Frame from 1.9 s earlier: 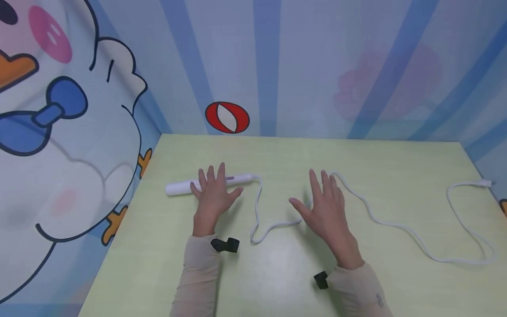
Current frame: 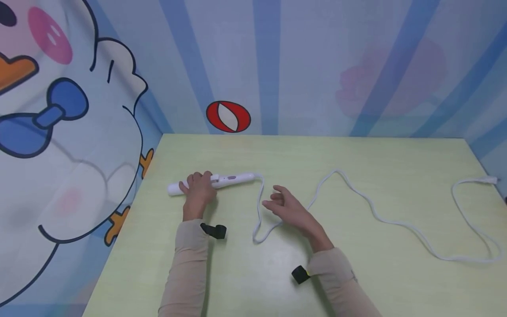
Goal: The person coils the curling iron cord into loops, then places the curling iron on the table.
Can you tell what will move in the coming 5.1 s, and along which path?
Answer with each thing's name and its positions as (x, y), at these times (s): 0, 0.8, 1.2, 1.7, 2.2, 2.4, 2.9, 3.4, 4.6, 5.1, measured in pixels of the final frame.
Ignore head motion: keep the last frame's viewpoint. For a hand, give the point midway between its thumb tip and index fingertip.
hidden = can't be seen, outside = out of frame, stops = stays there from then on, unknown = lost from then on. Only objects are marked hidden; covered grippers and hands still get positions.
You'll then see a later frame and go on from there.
white curling iron: (212, 183) (212, 183) (212, 176) (227, 173) (244, 180) (249, 183) (254, 190) (255, 194) (242, 178) (247, 179)
white power cord: (379, 218) (379, 219) (378, 218) (380, 219) (381, 218) (383, 217) (383, 212) (383, 210) (384, 204) (388, 203)
left hand: (214, 180) (217, 180) (218, 174) (233, 173) (250, 183) (253, 185) (258, 193) (261, 196) (251, 177) (255, 181)
right hand: (267, 191) (258, 197) (257, 197) (258, 194) (266, 186) (269, 185) (277, 181) (284, 178) (285, 172) (287, 177)

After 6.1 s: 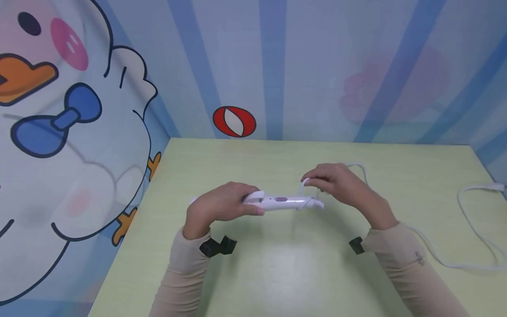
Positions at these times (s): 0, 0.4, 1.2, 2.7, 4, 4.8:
white curling iron: (253, 203) (249, 198) (251, 182) (251, 202) (252, 183) (255, 191)
white power cord: (406, 225) (379, 201) (383, 223) (429, 251) (380, 229) (377, 204)
left hand: (260, 205) (259, 199) (261, 180) (263, 202) (263, 182) (264, 194)
right hand: (300, 182) (295, 182) (289, 181) (297, 179) (291, 181) (301, 184)

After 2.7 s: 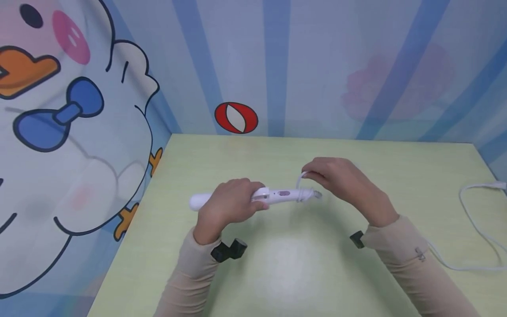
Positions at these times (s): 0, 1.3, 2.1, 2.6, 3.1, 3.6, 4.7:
white curling iron: (253, 198) (254, 179) (258, 188) (259, 203) (257, 205) (256, 190) (263, 183)
white power cord: (432, 248) (382, 226) (380, 202) (385, 185) (304, 188) (330, 232) (316, 189)
left hand: (265, 198) (265, 178) (266, 190) (266, 202) (269, 206) (268, 191) (273, 185)

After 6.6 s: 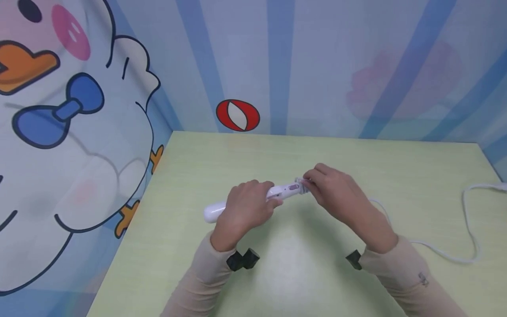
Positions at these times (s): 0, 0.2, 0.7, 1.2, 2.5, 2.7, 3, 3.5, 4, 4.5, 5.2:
white curling iron: (265, 197) (266, 189) (269, 183) (273, 184) (277, 219) (276, 222) (271, 218) (271, 207) (268, 188) (272, 183) (276, 192)
white power cord: (305, 185) (304, 176) (304, 176) (313, 174) (324, 223) (322, 230) (316, 220) (305, 198) (299, 173) (305, 169) (318, 184)
left hand: (276, 195) (275, 186) (276, 181) (280, 186) (285, 220) (284, 225) (281, 221) (279, 207) (273, 188) (278, 183) (280, 196)
right hand: (300, 181) (300, 179) (301, 183) (307, 185) (317, 214) (317, 215) (310, 206) (302, 192) (295, 183) (300, 184) (305, 179)

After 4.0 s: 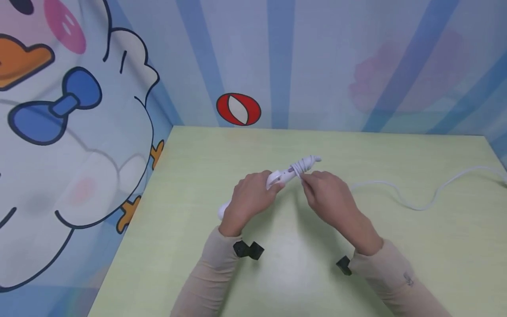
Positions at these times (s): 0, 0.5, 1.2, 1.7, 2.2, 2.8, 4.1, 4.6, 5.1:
white curling iron: (269, 184) (273, 179) (278, 188) (278, 208) (273, 197) (271, 181) (281, 194) (284, 213) (279, 203)
white power cord: (301, 169) (307, 165) (321, 179) (325, 208) (311, 188) (303, 166) (323, 189) (327, 216) (315, 196)
left hand: (275, 184) (280, 179) (282, 193) (285, 211) (281, 195) (277, 179) (286, 197) (290, 216) (287, 201)
right hand: (297, 179) (302, 180) (307, 175) (308, 174) (304, 176) (298, 180) (303, 179) (309, 177) (311, 180)

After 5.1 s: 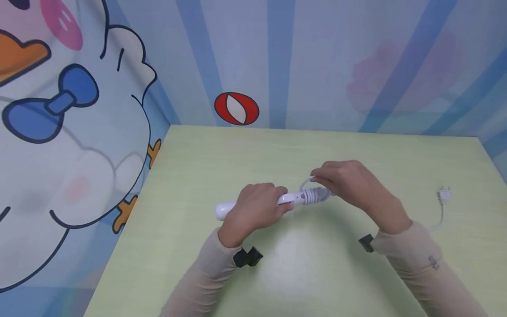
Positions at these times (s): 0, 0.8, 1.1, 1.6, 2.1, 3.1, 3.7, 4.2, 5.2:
white curling iron: (277, 203) (276, 179) (279, 177) (283, 188) (284, 210) (280, 182) (277, 168) (280, 182) (277, 212)
white power cord: (314, 195) (308, 161) (313, 162) (325, 182) (326, 216) (310, 166) (306, 153) (318, 173) (317, 216)
left hand: (285, 201) (283, 175) (285, 176) (288, 186) (290, 209) (286, 183) (282, 168) (284, 182) (285, 216)

